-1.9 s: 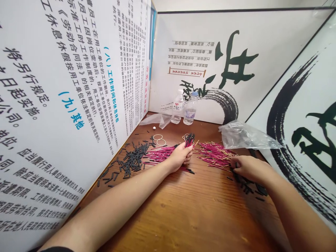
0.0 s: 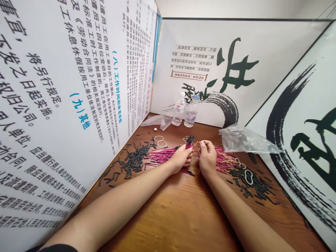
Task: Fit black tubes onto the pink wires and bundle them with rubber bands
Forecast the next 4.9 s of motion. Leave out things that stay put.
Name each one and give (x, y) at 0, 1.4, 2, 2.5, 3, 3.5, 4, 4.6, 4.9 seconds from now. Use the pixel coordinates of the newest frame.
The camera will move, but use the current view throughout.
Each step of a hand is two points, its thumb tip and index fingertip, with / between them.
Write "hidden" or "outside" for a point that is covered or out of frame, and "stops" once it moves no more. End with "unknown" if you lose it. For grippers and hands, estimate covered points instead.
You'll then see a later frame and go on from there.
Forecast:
right hand: (201, 143)/(200, 146) (203, 143)/(199, 144) (202, 144)/(198, 145) (196, 145)/(199, 143) (195, 146)/(197, 144) (195, 146)/(198, 144) (197, 147)/(200, 144) (198, 147)/(198, 141) (198, 148)/(197, 139)

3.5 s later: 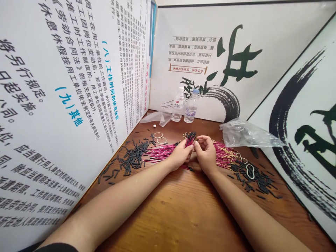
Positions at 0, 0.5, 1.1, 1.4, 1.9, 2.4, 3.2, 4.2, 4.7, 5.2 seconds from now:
right hand: (195, 141)/(198, 139) (198, 142)/(200, 139) (199, 143)/(199, 136) (198, 143)/(197, 134) (198, 144)/(195, 137) (198, 145)/(197, 134) (198, 144)/(199, 138) (200, 143)/(200, 139) (202, 142)/(201, 140) (208, 142)/(206, 140)

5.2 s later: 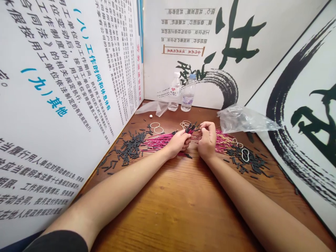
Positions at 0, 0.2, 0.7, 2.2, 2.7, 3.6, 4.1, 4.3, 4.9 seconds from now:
bundle of pink wires with black tubes: (189, 131) (188, 132) (184, 129) (182, 126) (184, 127) (185, 128) (186, 128) (187, 128) (191, 131)
single pink wire: (196, 132) (201, 131) (195, 139) (194, 135) (191, 135) (191, 132) (191, 127) hidden hidden
left hand: (192, 136)/(190, 136) (191, 138)/(190, 136) (189, 132)/(188, 132) (188, 130)/(187, 134) (190, 129)/(192, 130) (192, 130)/(194, 131) (192, 131)/(191, 134) (192, 132)/(190, 135) (194, 139)/(193, 139)
right hand: (203, 129)/(201, 127) (211, 126)/(210, 125) (200, 129)/(199, 130) (200, 126)/(201, 126) (197, 126)/(198, 125) (197, 126)/(198, 126) (196, 127)/(196, 127) (196, 128)/(195, 127) (200, 125)/(199, 122)

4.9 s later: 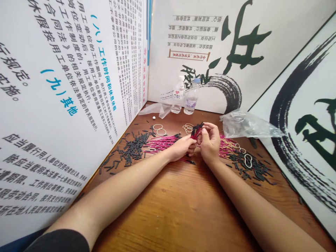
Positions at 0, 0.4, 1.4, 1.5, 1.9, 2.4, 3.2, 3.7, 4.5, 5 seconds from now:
bundle of pink wires with black tubes: (195, 134) (192, 133) (191, 132) (190, 131) (189, 131) (175, 123) (179, 126) (181, 126) stops
left hand: (197, 142)/(197, 142) (195, 140)/(197, 141) (197, 136)/(195, 140) (196, 135)/(194, 139) (196, 133)/(197, 136) (180, 119)/(180, 126) (184, 124)/(186, 130) (187, 125)/(187, 132) (190, 128)/(195, 134) (188, 126)/(191, 134)
right hand: (204, 129)/(203, 125) (207, 128)/(206, 125) (207, 129)/(204, 129) (205, 130)/(203, 129) (198, 131)/(199, 131) (185, 144)/(190, 149) (183, 142)/(185, 147) (183, 141)/(185, 146) (185, 139)/(182, 136) (182, 142)/(188, 150)

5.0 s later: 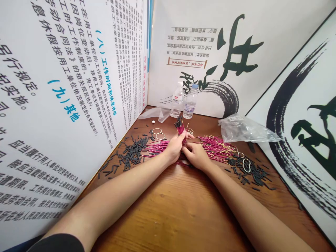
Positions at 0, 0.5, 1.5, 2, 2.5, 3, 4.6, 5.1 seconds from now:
left hand: (186, 130)/(189, 139) (188, 132)/(191, 140) (185, 130)/(188, 138) (187, 129)/(188, 137) (192, 133)/(191, 139) (189, 130)/(189, 138) (187, 133)/(185, 136) (190, 141)/(190, 140)
right hand: (181, 147)/(187, 154) (182, 144)/(183, 150) (184, 144)/(186, 154) (184, 144)/(187, 154) (185, 142)/(186, 152) (183, 142)/(183, 144) (191, 139)/(190, 143) (201, 139)/(208, 148)

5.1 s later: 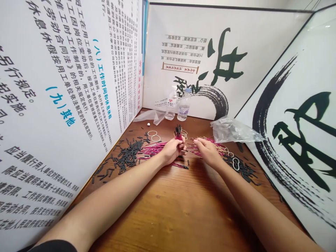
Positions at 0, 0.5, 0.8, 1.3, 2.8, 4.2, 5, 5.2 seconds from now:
left hand: (184, 143)/(184, 142) (186, 142)/(186, 142) (186, 142)/(187, 142) (187, 144)/(189, 145) (187, 146)/(191, 146) (186, 142)/(180, 144) (186, 143)/(184, 142) (186, 144)/(184, 143)
right hand: (194, 140)/(201, 149) (223, 160)/(228, 169) (221, 160)/(226, 168) (221, 158)/(223, 165) (229, 158)/(230, 158) (193, 134)/(193, 133) stops

